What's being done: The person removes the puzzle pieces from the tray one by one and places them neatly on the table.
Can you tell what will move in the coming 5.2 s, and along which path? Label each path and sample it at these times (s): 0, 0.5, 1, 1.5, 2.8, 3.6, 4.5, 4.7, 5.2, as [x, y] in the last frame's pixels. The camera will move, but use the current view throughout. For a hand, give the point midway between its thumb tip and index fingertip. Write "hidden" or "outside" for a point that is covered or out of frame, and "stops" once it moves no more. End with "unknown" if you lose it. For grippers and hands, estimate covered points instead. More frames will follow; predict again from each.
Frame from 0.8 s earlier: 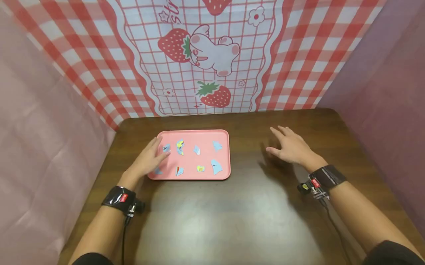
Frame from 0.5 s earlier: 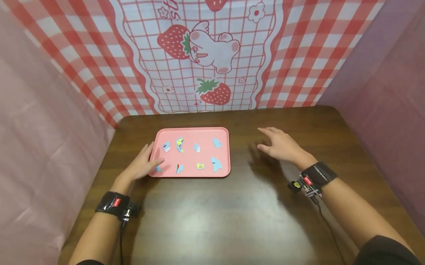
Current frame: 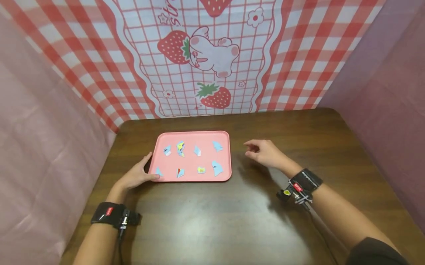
large light blue puzzle piece with dark mark: [217, 169] [217, 169] [215, 168] [214, 164] [225, 156] [239, 142] stops
right hand: [248, 149] [227, 158] [219, 167] [221, 167] [228, 151] [243, 139] [247, 138] stops

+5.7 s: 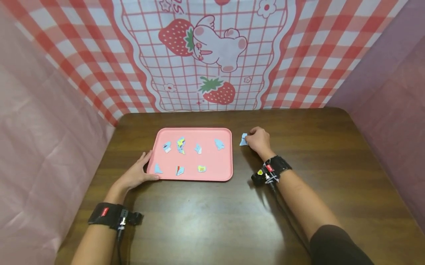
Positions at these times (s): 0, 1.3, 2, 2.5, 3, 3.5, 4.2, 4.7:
plain light blue puzzle piece: [220, 144] [218, 142] [216, 142] [218, 140] [220, 140] [225, 141] [242, 137] [255, 135]
right hand: [252, 135] [223, 142] [222, 143] [221, 140] [224, 138] [229, 140] [245, 136] [259, 133]

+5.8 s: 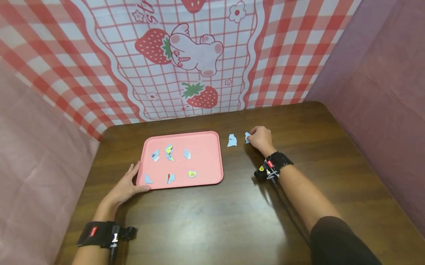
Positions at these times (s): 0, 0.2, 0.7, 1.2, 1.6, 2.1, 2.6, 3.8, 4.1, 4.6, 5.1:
right hand: [252, 135] [253, 136] [253, 136] [253, 135] [243, 134] [220, 145] [209, 157] [196, 173] stops

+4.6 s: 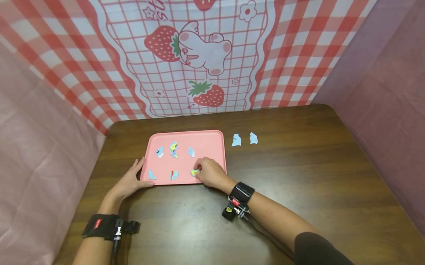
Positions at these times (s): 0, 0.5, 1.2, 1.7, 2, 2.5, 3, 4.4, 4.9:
small yellow puzzle piece: [195, 173] [194, 173] [196, 170] [197, 168] [198, 164] [205, 155] [216, 146] [243, 136] [252, 133]
right hand: [200, 172] [199, 172] [201, 169] [201, 168] [202, 165] [210, 156] [220, 146] [248, 135] [258, 133]

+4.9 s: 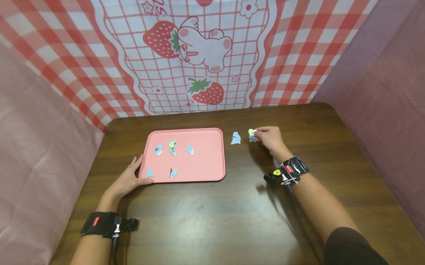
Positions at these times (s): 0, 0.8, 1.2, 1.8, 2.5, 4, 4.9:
small yellow puzzle piece: [252, 132] [266, 134] stops
right hand: [258, 132] [270, 132] [273, 133] [274, 133] [274, 133] [206, 146] [194, 150]

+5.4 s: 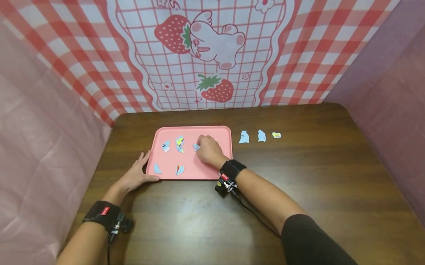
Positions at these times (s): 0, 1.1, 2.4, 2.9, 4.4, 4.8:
small blue and white puzzle piece: [196, 147] [266, 135] [288, 134] stops
right hand: [204, 149] [269, 137] [293, 134] [294, 134] [263, 131] [241, 137]

